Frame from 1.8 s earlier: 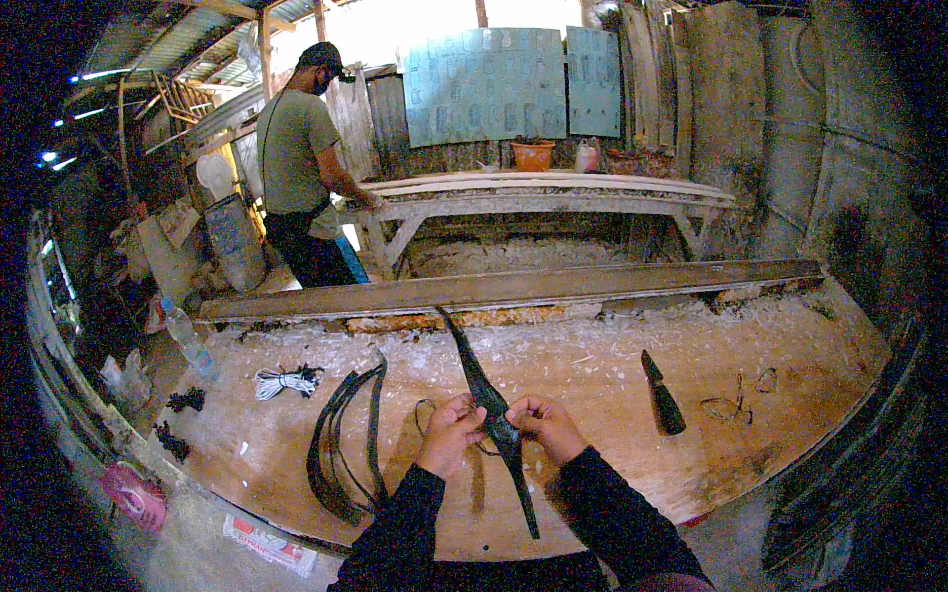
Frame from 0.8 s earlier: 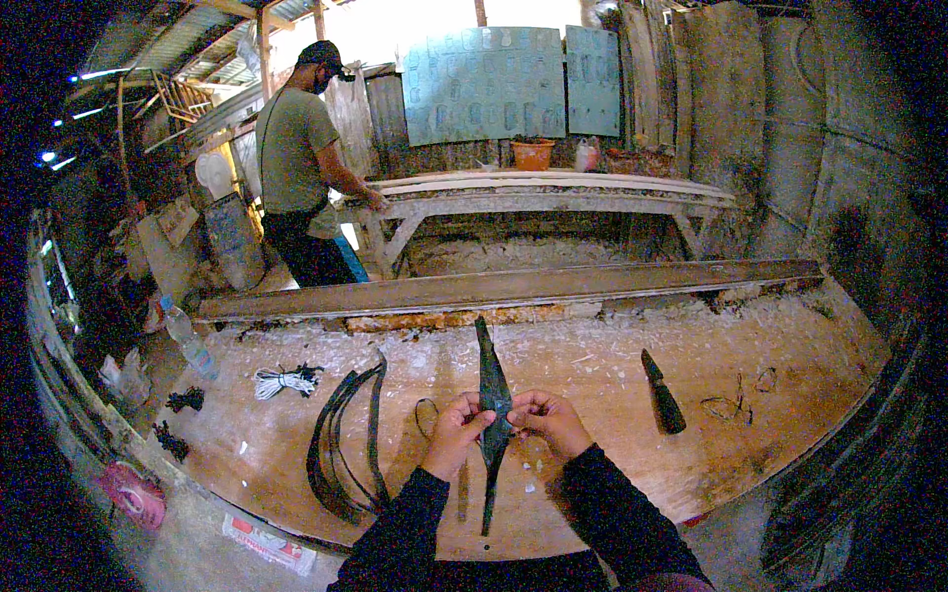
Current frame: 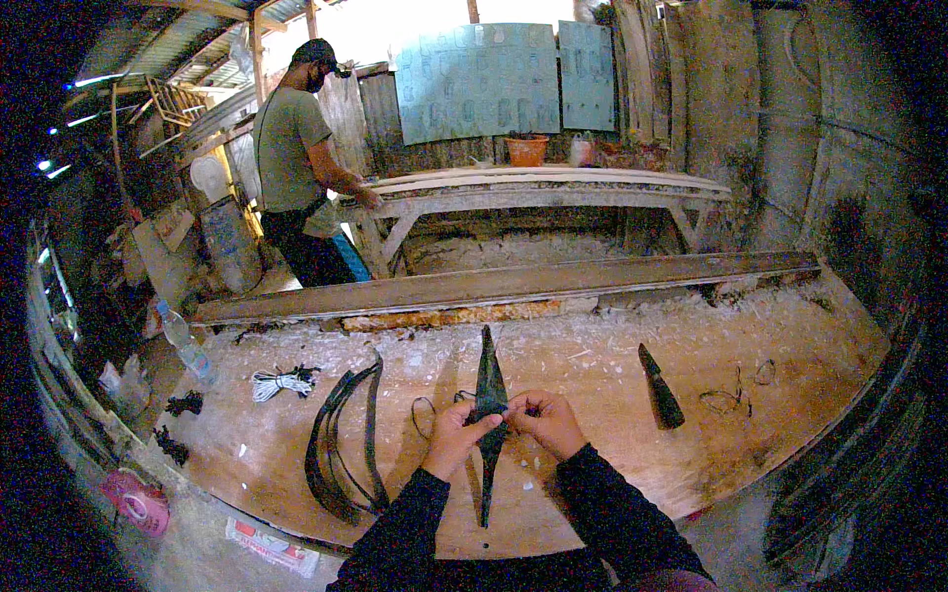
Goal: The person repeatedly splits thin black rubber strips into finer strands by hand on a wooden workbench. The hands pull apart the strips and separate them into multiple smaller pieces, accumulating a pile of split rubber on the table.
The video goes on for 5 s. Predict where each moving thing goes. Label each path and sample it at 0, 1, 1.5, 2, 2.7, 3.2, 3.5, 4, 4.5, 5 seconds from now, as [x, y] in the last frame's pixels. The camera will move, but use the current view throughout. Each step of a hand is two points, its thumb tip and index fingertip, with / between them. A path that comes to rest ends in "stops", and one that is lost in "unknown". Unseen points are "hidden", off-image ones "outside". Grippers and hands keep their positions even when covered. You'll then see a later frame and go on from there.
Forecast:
wide black rubber strip: [490, 414] [495, 420] [350, 385] [369, 406] [485, 411] [486, 413] [446, 471] [389, 521] [492, 402] [454, 425]
thin black rubber strand: hidden hidden [528, 421] [534, 420] [519, 431] [530, 422] [568, 401] [599, 403] [609, 420] [639, 385]
left hand: [501, 418]/[502, 411] [502, 422]/[506, 417] [351, 401]/[355, 397] [374, 380]/[374, 376] [508, 414]/[508, 410] [513, 419]/[508, 424] [478, 508]/[467, 502] [416, 548]/[421, 524] [521, 413]/[521, 395] [453, 406]/[472, 398]
right hand: [510, 414]/[510, 413] [510, 423]/[516, 422] [533, 412]/[538, 415] [532, 415]/[536, 416] [522, 424]/[521, 423] [533, 409]/[535, 410] [569, 372]/[569, 376] [585, 386]/[578, 391] [589, 399]/[582, 406] [625, 358]/[615, 360]

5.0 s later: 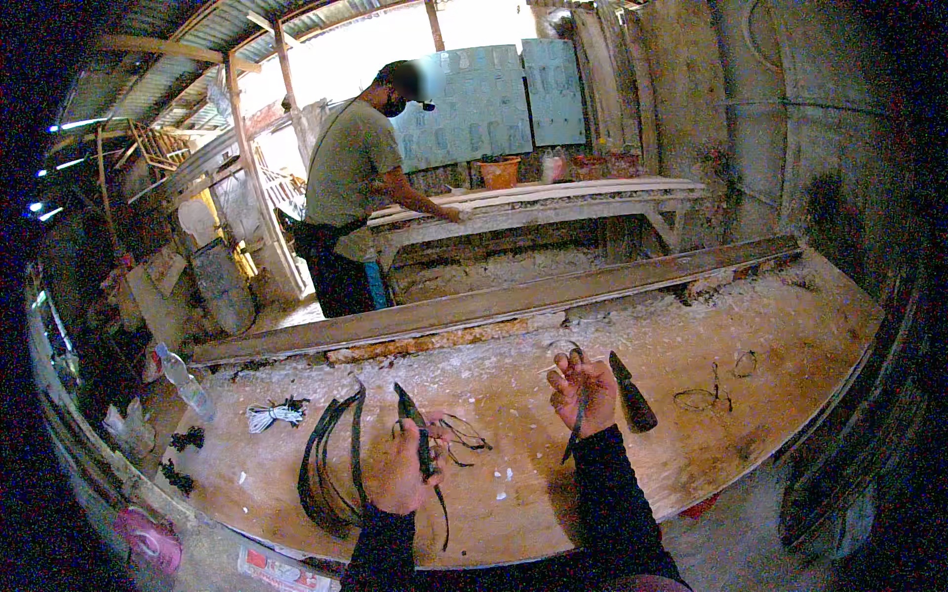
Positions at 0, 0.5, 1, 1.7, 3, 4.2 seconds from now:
wide black rubber strip: [422, 441] [450, 429] [472, 424] [476, 421] [477, 421] [301, 425]
thin black rubber strand: [581, 391] [495, 428] [478, 484] stops
left hand: [418, 423]/[438, 415] [440, 407]/[466, 397] [483, 433]/[478, 418] [481, 433]/[480, 423] [482, 432]/[482, 429] [286, 410]/[289, 410]
right hand: [584, 367]/[574, 370] [507, 436]/[515, 443] [494, 417]/[502, 420] [489, 427]/[488, 430] [484, 434]/[489, 434] [528, 434]/[537, 432]

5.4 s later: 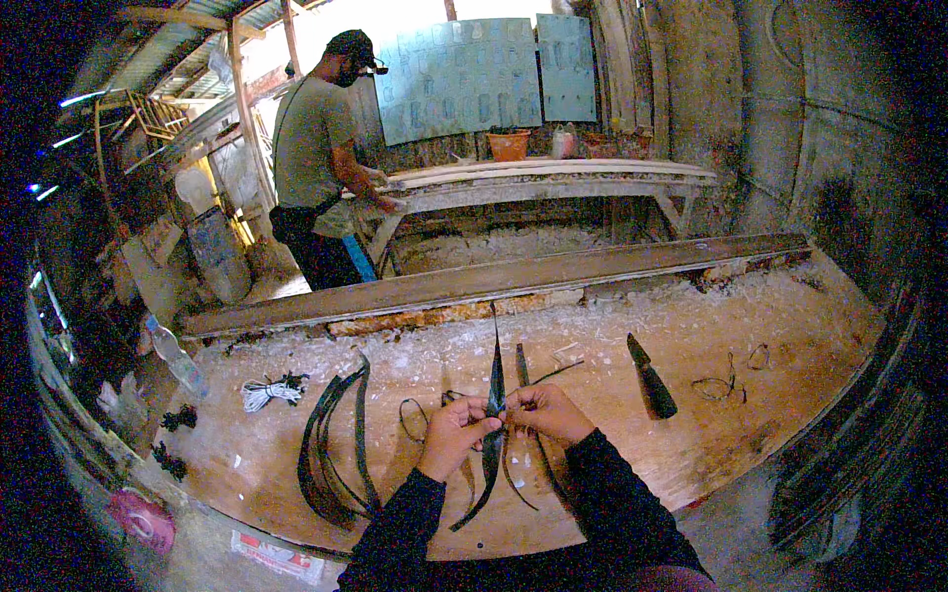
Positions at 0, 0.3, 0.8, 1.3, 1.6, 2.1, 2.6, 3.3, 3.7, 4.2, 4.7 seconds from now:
wide black rubber strip: [495, 413] [495, 414] [494, 415] [496, 411] [495, 408] [496, 408] [500, 419] [370, 389] [325, 403] [318, 414] [474, 413]
narrow black rubber strip: hidden hidden hidden hidden hidden hidden hidden [502, 406] [553, 371] [553, 377] [505, 434]
left hand: [497, 421]/[494, 406] [494, 415]/[490, 415] [493, 416]/[490, 417] [494, 417]/[491, 414] [494, 417]/[492, 415] [497, 416]/[496, 415] [489, 415]/[494, 416] [354, 386]/[360, 386] [301, 391]/[303, 387] [292, 392]/[294, 387] [496, 417]/[498, 406]
right hand: [507, 416]/[507, 419] [505, 415]/[508, 418] [501, 416]/[507, 418] [503, 414]/[507, 416] [503, 418]/[508, 418] [507, 415]/[510, 416] [511, 410]/[514, 410] [536, 412]/[547, 408] [553, 397]/[562, 397] [557, 377]/[559, 382] [513, 416]/[513, 421]

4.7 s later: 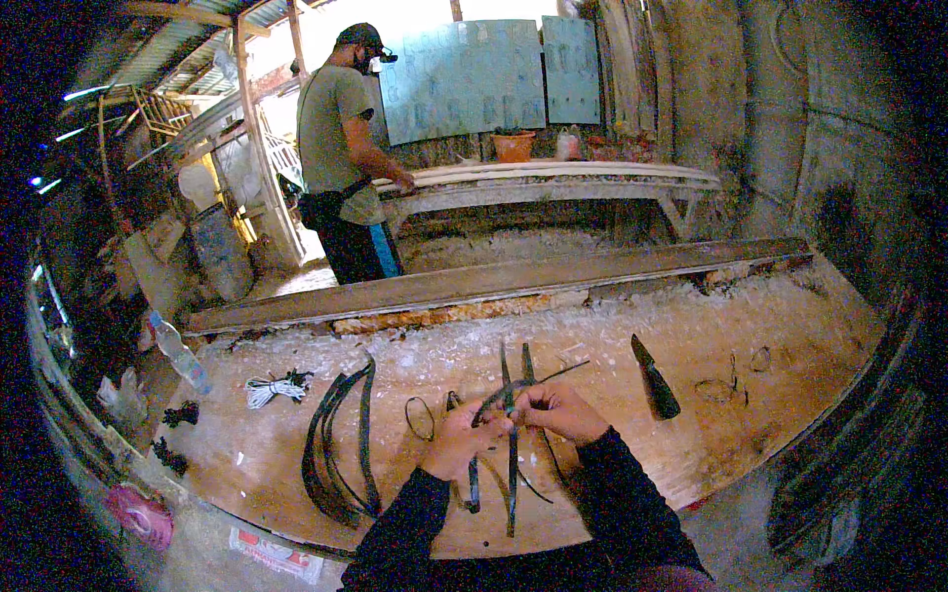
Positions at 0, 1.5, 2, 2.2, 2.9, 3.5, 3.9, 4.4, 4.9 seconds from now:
wide black rubber strip: [481, 411] [447, 417] [358, 591] [356, 583] [473, 408] [473, 411] [494, 410] [543, 381] [536, 360]
narrow black rubber strip: [512, 432] [525, 403] [530, 419] [529, 426] [530, 437] stops
left hand: [503, 416]/[505, 405] [459, 436]/[454, 437] outside/[375, 576] outside/[395, 563] [490, 382]/[503, 366] [488, 406]/[500, 385] [497, 416]/[503, 377] [480, 416]/[491, 405] [438, 390]/[442, 391]
right hand: [520, 415]/[520, 419] [549, 377]/[554, 385] [537, 393]/[546, 399] [537, 393]/[545, 393] [555, 370]/[545, 391] [518, 381]/[503, 383] [542, 371]/[532, 365] [615, 338]/[637, 325] [620, 333]/[626, 338]

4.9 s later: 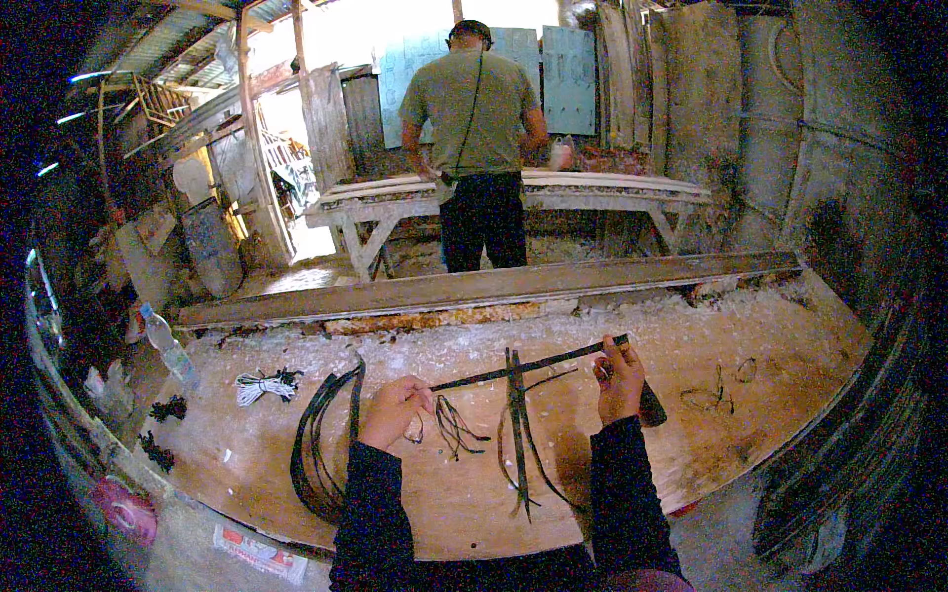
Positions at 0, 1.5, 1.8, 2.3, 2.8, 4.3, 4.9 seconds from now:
wide black rubber strip: [526, 366] [467, 366] [463, 364] [469, 379] [457, 370] [466, 377] [453, 384]
left hand: [428, 393]/[431, 393] [475, 396]/[477, 403] [480, 399]/[482, 404] [479, 397]/[477, 403] [473, 392]/[471, 400] [480, 401]/[484, 404] [476, 395]/[480, 401]
right hand: [609, 341]/[615, 346] [499, 402]/[506, 397] [505, 400]/[509, 396] [497, 405]/[501, 401] [493, 410]/[493, 406] [495, 410]/[498, 407] [490, 419]/[492, 403]

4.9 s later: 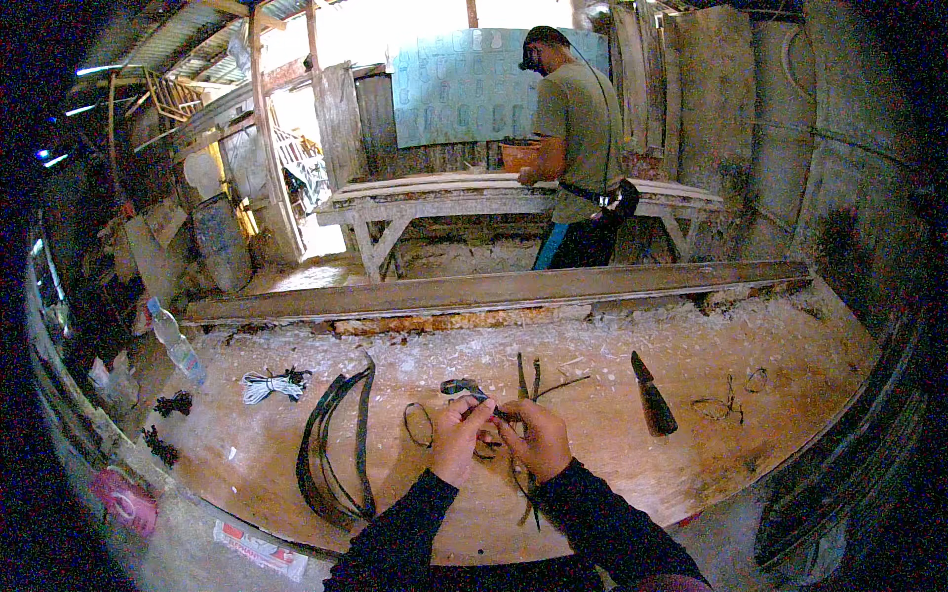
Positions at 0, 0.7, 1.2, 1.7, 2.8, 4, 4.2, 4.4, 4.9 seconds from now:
wide black rubber strip: [465, 389] [484, 378] [459, 392] [465, 382] [457, 405] [475, 381] [487, 377] [492, 381] [511, 385]
left hand: [488, 401]/[492, 406] [495, 409]/[490, 413] [503, 421]/[489, 421] [496, 416]/[485, 414] [497, 425]/[494, 415] [485, 413]/[483, 410] [482, 415]/[482, 408] [483, 418]/[482, 406] [492, 413]/[485, 397]
right hand: [501, 425]/[504, 409] [508, 415]/[500, 418] [512, 413]/[508, 407] [511, 415]/[500, 407] [512, 410]/[503, 404] [509, 433]/[501, 422] [506, 440]/[492, 429] [508, 440]/[493, 430] [511, 430]/[504, 415]

